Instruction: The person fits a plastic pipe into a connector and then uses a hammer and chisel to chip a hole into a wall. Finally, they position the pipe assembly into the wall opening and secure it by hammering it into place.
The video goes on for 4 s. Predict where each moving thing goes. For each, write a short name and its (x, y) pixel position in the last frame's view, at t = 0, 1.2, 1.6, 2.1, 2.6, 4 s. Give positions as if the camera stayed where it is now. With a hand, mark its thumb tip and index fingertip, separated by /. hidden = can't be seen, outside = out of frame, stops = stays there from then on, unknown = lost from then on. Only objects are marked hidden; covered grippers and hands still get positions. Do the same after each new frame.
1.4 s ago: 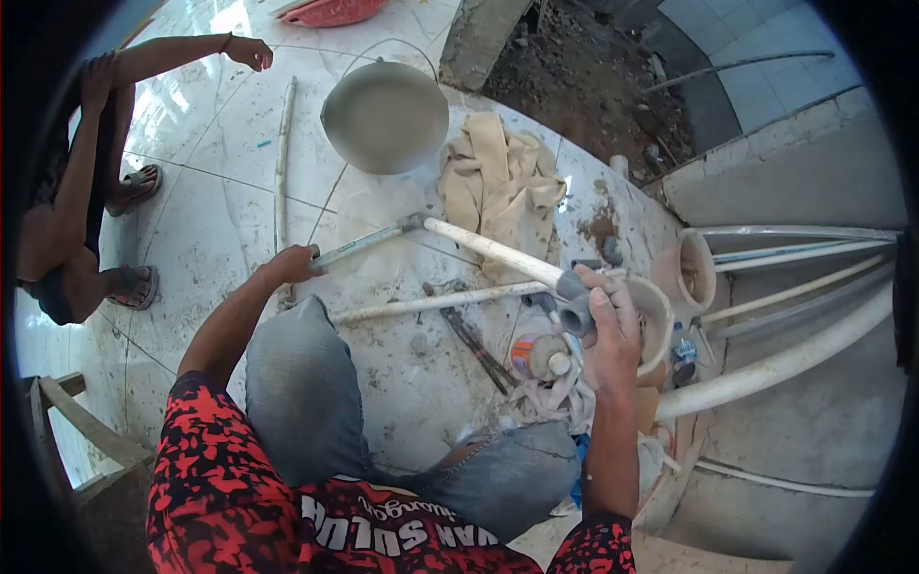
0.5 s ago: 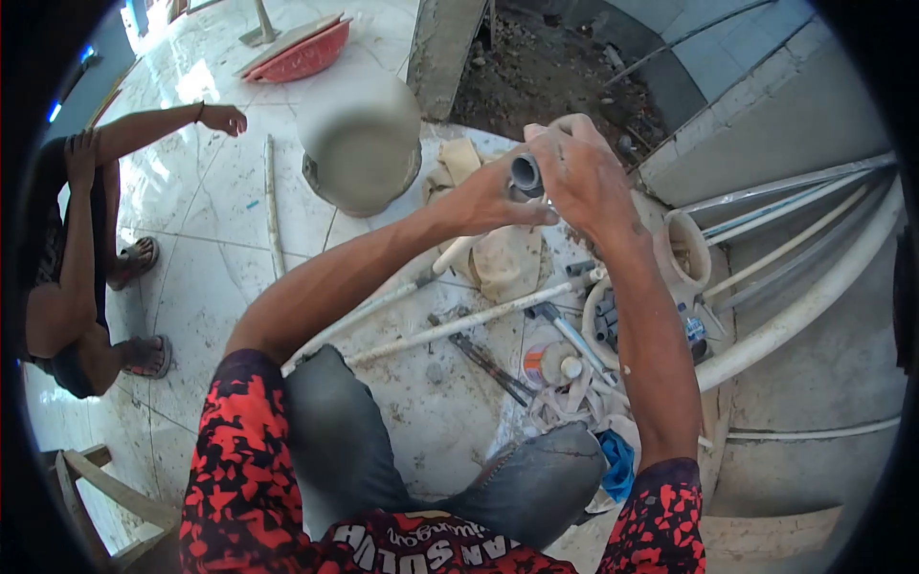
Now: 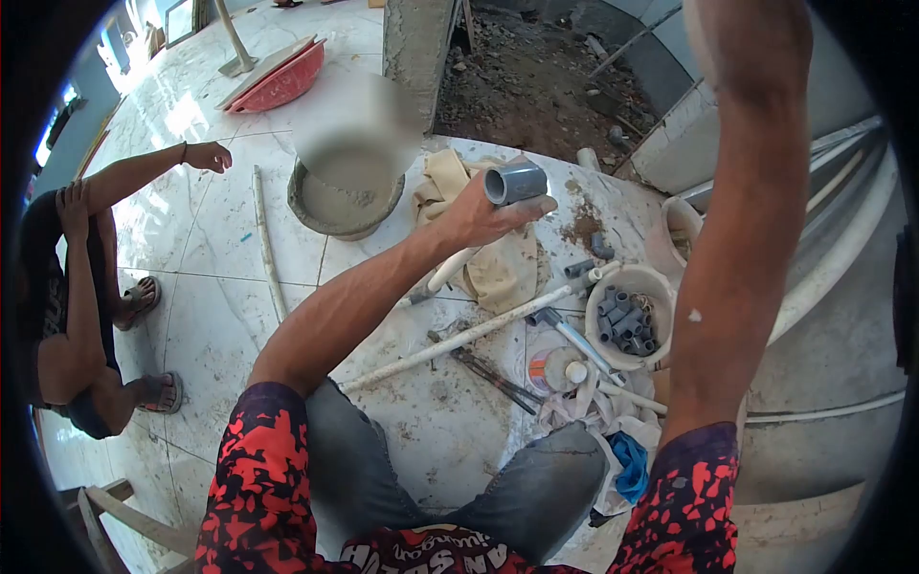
white PVC pipe assembly with grey elbows: (449, 267) (427, 252) (432, 256) (437, 251) (433, 247) (386, 231)
left hand: (551, 211)/(535, 202) (409, 295)/(405, 281) (412, 296)/(412, 295) (409, 297)/(413, 295) (407, 294)/(411, 293) (504, 232)/(500, 215)
right hand: (560, 18)/outside (469, 161)/(471, 172) (446, 183)/(458, 185) (444, 171)/(452, 168) (436, 164)/(449, 161) (453, 195)/(446, 190)

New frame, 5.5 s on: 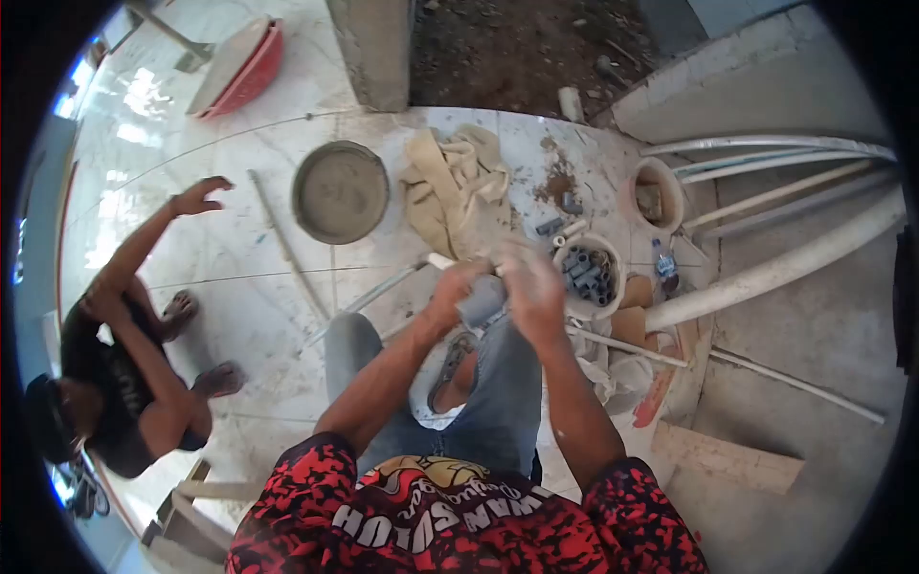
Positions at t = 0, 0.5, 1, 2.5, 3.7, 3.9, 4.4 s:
white PVC pipe assembly with grey elbows: (441, 263) (696, 305) (853, 258) outside outside outside (692, 1)
left hand: (495, 297)/(495, 279) (686, 446)/(732, 399) (224, 412)/(230, 405) outside outside outside outside
right hand: (513, 262)/(510, 250) (757, 468)/(751, 423) (860, 385)/(857, 357) (742, 14)/(738, 13) outside outside (700, 7)/(706, 13)

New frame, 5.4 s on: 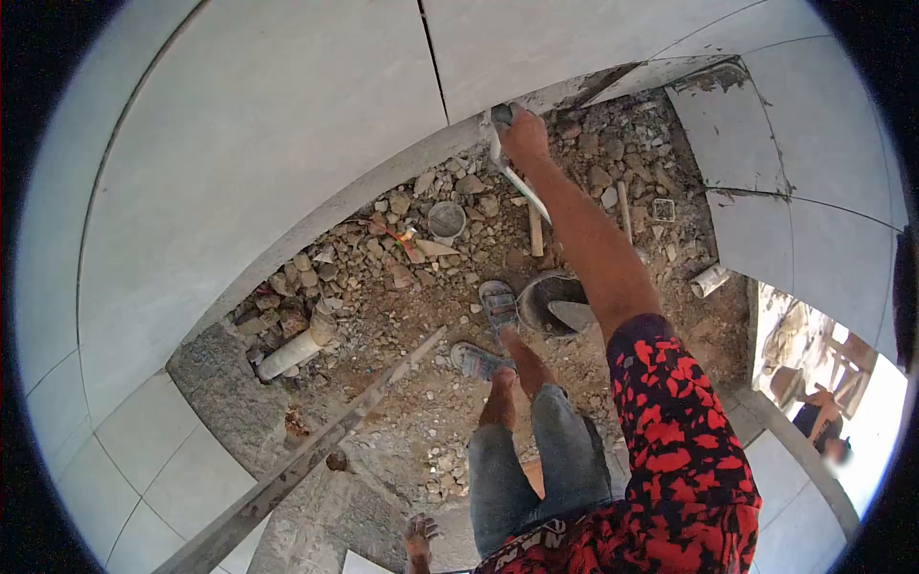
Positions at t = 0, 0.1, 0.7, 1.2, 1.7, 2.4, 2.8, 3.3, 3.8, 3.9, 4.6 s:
white PVC pipe assembly with grey elbows: (497, 155) (498, 158) (533, 193) (503, 271) (485, 292) (496, 290) (513, 293) (498, 276) (493, 231) (486, 221) (487, 217)
small dark bucket with a trowel inside: (553, 304) (553, 304) (553, 304) (553, 304) (553, 304) (573, 308) (634, 326) (678, 333) (676, 316) stops
wooden-handled chipping hammer: (536, 230) (536, 230) (536, 230) (536, 230) (536, 230) (536, 230) (536, 230) (536, 230) (536, 230) (536, 230) (555, 177)
left hand: (419, 520)/(421, 516) (420, 515)/(422, 512) (461, 413)/(457, 403) (491, 317)/(469, 299) (442, 336)/(421, 322) (443, 343)/(422, 328) (478, 328)/(444, 323) (468, 308)/(439, 305) (470, 259)/(447, 253) (453, 248)/(441, 244) (445, 241)/(438, 233)
right hand: (501, 130)/(514, 119) (502, 125)/(514, 113) (510, 180)/(519, 153) (498, 370)/(489, 340) (585, 381)/(590, 376) (597, 318)/(598, 318) (681, 347)/(682, 343) (679, 348)/(684, 347) (618, 253)/(620, 245) (580, 222)/(581, 215) (550, 191)/(561, 175)

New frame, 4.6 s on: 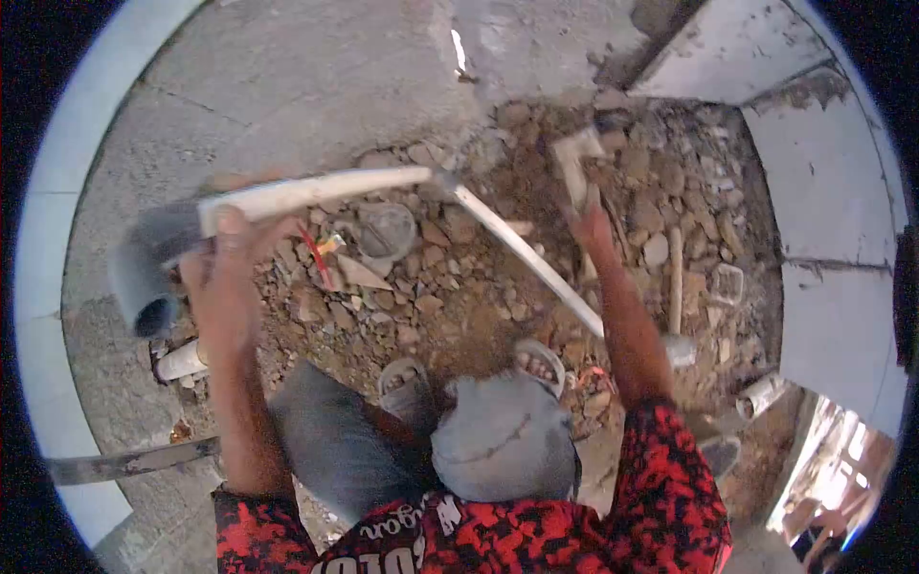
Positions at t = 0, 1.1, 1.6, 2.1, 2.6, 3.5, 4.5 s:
white PVC pipe assembly with grey elbows: (381, 179) (368, 156) (337, 169) (357, 160) (365, 157) (350, 167) (421, 110)
wooden-handled chipping hammer: (577, 184) (472, 175) (538, 150) (532, 140) (522, 136) (495, 156) (624, 201)
left hand: (228, 202)/(250, 193) (252, 176)/(262, 165) (227, 207)/(234, 195) (237, 209)/(241, 196) (252, 199)/(251, 184) (225, 222)/(228, 205) (362, 79)/(347, 82)
right hand: (565, 215)/(588, 194) (496, 208)/(500, 190) (565, 195)/(564, 171) (546, 178)/(556, 151) (533, 180)/(539, 166) (524, 185)/(529, 162) (613, 249)/(627, 250)

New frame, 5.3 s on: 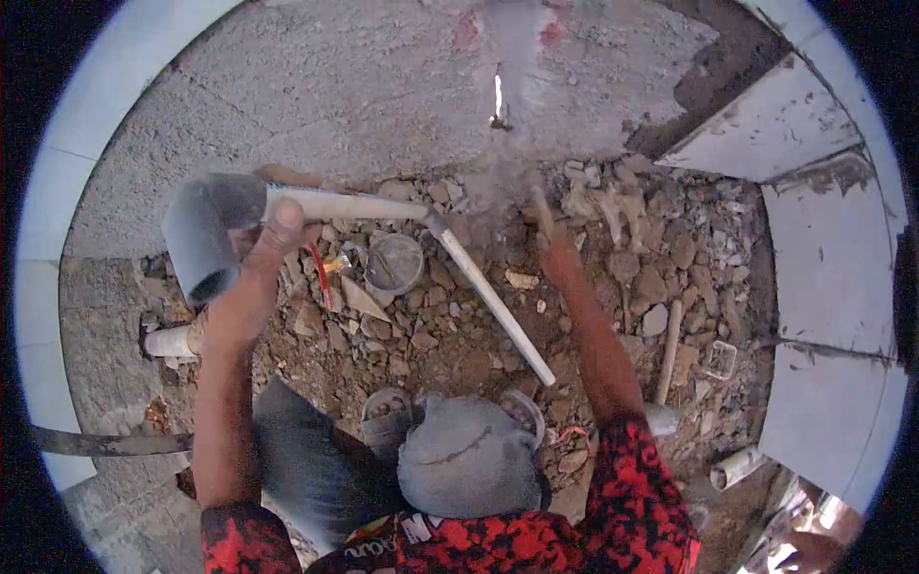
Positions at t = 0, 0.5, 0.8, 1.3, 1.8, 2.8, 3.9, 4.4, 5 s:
wooden-handled chipping hammer: (543, 212) (530, 185) (564, 199) (528, 198) (517, 210) (530, 210) (591, 211) (586, 228) (532, 192)
left hand: (290, 203)/(276, 189) (319, 203)/(306, 187) (308, 211)/(316, 202) (324, 204)/(315, 189) (323, 204)/(310, 191) (333, 210)/(329, 194) (342, 195)/(337, 178) (332, 187)/(330, 185) (341, 181)/(341, 175)
right hand: (539, 245)/(549, 229) (530, 227)/(543, 217) (532, 223)/(541, 211) (532, 237)/(544, 221) (520, 245)/(532, 236) (531, 247)/(548, 228) (541, 247)/(555, 231) (537, 238)/(551, 220) (536, 241)/(546, 229)

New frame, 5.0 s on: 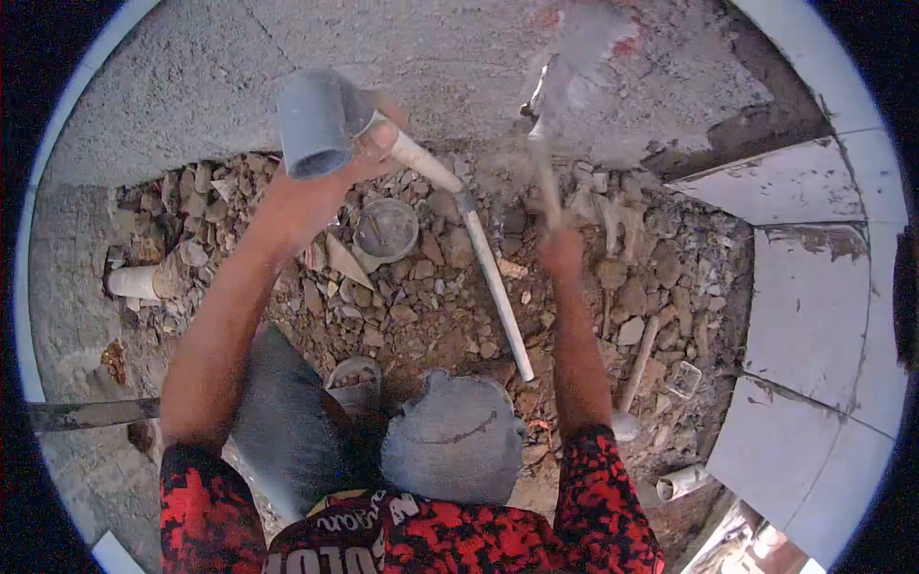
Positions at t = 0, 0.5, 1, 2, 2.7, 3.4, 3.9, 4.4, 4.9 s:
white PVC pipe assembly with grey elbows: (438, 174) (448, 180) (455, 187) (427, 180) (463, 180) (481, 181) (486, 186) (483, 185) (475, 182)
wooden-handled chipping hammer: (549, 187) (534, 186) (527, 196) (584, 210) (533, 194) (572, 191) (525, 160) (534, 167) (570, 188)
left hand: (395, 135)/(380, 128) (373, 144)/(367, 142) (381, 150)/(371, 138) (379, 149)/(363, 142) (387, 136)/(377, 125) (386, 120)/(387, 129) (389, 123)/(388, 120) (394, 121)/(388, 123) (395, 133)/(373, 126)
right hand: (542, 236)/(554, 225) (529, 242)/(538, 229) (526, 236)/(540, 223) (522, 223)/(527, 221) (501, 226)/(511, 217) (513, 202)/(518, 197) (501, 202)/(514, 184) (501, 208)/(511, 201) (523, 223)/(528, 213)

